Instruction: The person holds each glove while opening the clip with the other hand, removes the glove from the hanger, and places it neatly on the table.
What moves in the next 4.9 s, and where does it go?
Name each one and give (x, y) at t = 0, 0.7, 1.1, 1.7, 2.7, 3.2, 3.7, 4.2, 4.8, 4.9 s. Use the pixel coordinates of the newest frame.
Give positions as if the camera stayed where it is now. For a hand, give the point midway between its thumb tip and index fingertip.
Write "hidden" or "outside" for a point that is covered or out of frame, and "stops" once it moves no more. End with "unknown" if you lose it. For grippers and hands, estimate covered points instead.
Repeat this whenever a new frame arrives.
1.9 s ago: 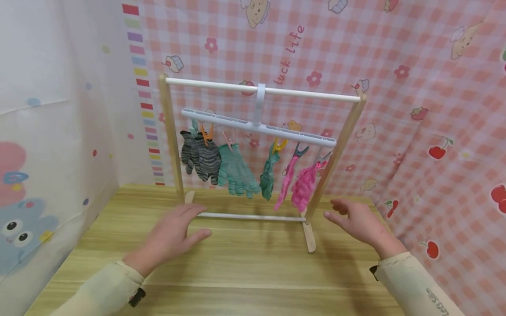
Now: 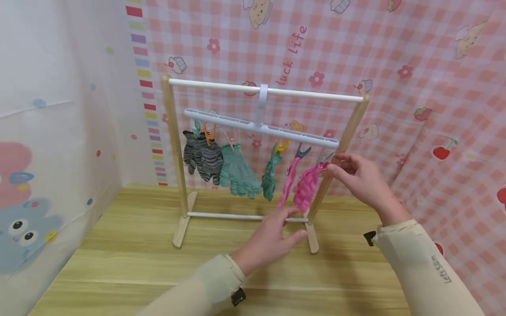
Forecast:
pink knit glove: (308, 187) (308, 187) (309, 187) (309, 188) (303, 201) (295, 205) (289, 209) stops
left hand: (301, 216) (308, 197) (307, 192) (306, 191) (294, 203) (286, 207) (280, 204) (278, 205) (283, 207) (284, 208)
right hand: (327, 161) (325, 155) (321, 154) (317, 158) (313, 174) (304, 178) (298, 183) stops

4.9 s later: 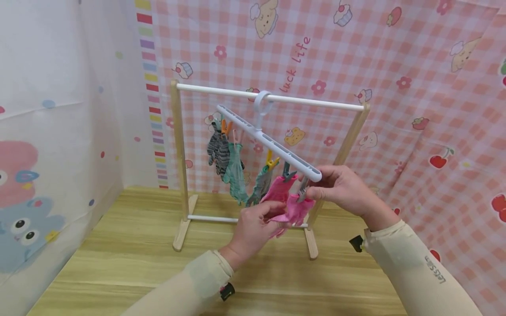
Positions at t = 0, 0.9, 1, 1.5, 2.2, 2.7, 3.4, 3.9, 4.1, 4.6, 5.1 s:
pink knit glove: (294, 212) (290, 219) (290, 219) (290, 219) (290, 222) (290, 223) (287, 233) stops
left hand: (286, 212) (285, 207) (285, 207) (285, 207) (286, 208) (285, 211) (282, 222) stops

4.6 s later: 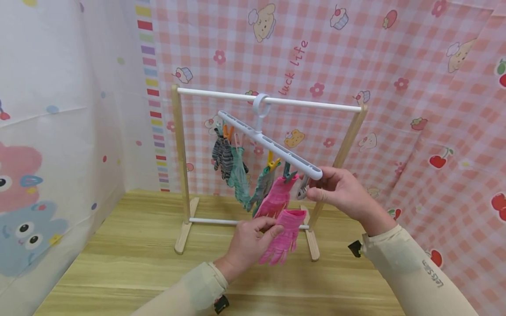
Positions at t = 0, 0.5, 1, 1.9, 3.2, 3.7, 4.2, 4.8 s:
pink knit glove: (285, 235) (284, 236) (285, 239) (279, 243) (261, 243) (231, 247) (215, 250) (203, 251)
left hand: (280, 225) (280, 226) (280, 227) (277, 229) (259, 229) (229, 230) (213, 231) (201, 231)
right hand: (301, 186) (300, 188) (300, 190) (299, 194) (291, 214) (285, 220) (274, 227) (266, 233)

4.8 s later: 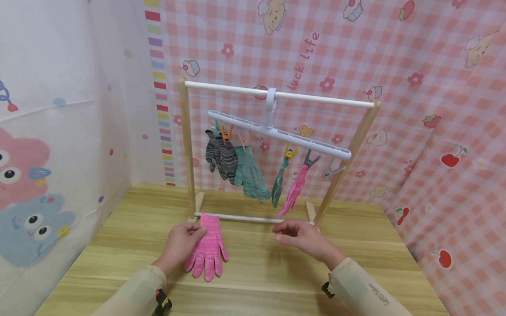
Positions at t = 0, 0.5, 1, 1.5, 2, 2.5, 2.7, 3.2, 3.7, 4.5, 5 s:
left hand: (207, 226) (207, 225) (204, 227) (202, 227) (196, 222) (196, 223) (196, 223) (196, 224) (201, 224) (245, 226) (263, 216)
right hand: (272, 230) (269, 234) (266, 238) (265, 240) (266, 241) (266, 242) (266, 242) (267, 241) (272, 238) (309, 196) (309, 189)

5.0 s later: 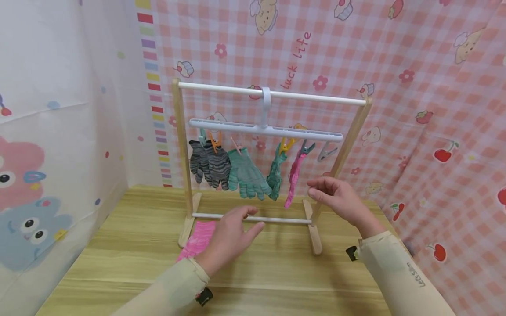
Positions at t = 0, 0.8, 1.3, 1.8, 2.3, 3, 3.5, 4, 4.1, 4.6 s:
pink knit glove: (293, 178) (293, 178) (296, 174) (295, 177) (291, 190) (285, 196) (287, 197) (287, 197) (286, 197) (280, 195)
left hand: (259, 214) (290, 187) (292, 175) (290, 174) (287, 185) (282, 188) (278, 192) stops
right hand: (304, 187) (306, 181) (306, 177) (303, 175) (302, 175) (298, 181) (311, 168) (294, 163) (291, 166) (287, 169)

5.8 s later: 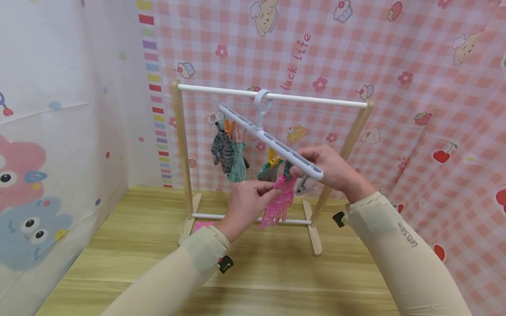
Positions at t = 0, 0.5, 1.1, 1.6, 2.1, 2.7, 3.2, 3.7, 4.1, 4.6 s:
pink knit glove: (279, 200) (279, 201) (278, 204) (277, 210) (274, 218) (272, 219) (268, 222) (260, 226) (254, 236) (246, 251)
left hand: (279, 188) (280, 188) (278, 193) (276, 199) (274, 205) (271, 208) (266, 211) (257, 215) (250, 225) (243, 233)
right hand: (286, 171) (285, 165) (285, 167) (286, 167) (285, 166) (286, 167) (293, 172) (296, 180) (295, 187) (293, 193)

